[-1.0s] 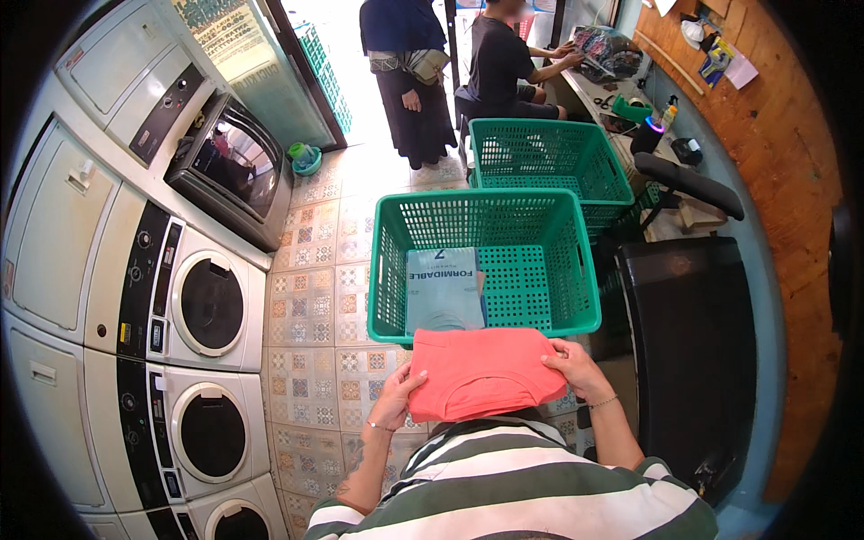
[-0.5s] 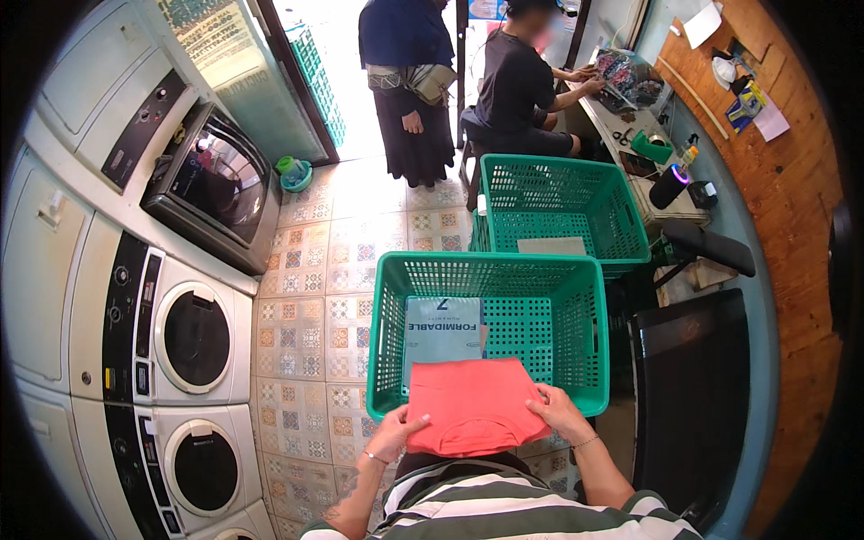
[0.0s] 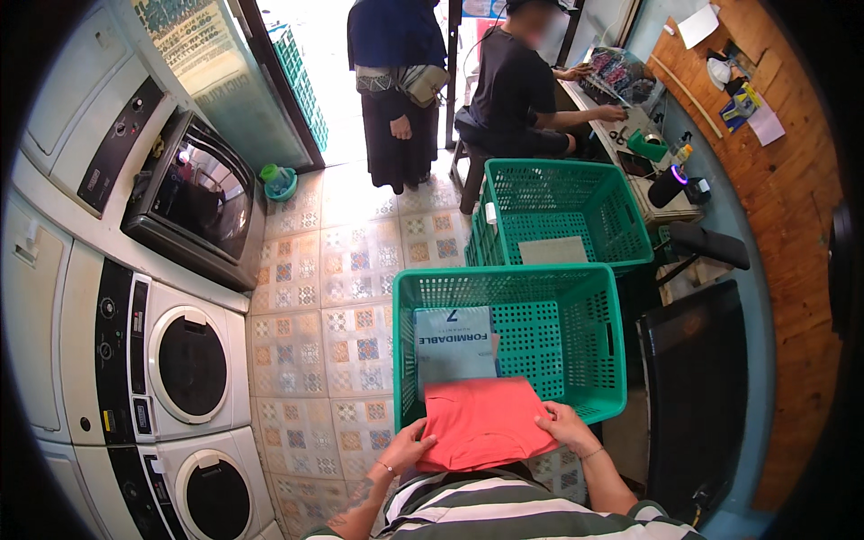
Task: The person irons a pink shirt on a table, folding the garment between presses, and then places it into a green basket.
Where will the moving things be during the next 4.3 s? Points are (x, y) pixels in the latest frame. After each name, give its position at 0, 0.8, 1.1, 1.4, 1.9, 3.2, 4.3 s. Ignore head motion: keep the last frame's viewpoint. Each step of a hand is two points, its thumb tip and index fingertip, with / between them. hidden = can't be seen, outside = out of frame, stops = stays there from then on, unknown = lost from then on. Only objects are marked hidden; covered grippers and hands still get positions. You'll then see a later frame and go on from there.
folded pink shirt: (483, 423) (487, 436) (487, 434) (491, 430) (471, 356) (461, 359) (460, 352)
left hand: (439, 438)/(434, 419) (431, 445)/(415, 428) (434, 444)/(420, 424) (435, 426)/(424, 410) (423, 378)/(420, 358) (451, 369)/(435, 344) (437, 329)/(415, 315)
right hand: (534, 420)/(533, 411) (539, 428)/(536, 427) (543, 430)/(542, 428) (543, 406)/(540, 406) (524, 359)/(525, 346) (489, 363)/(501, 354) (485, 331)/(495, 318)

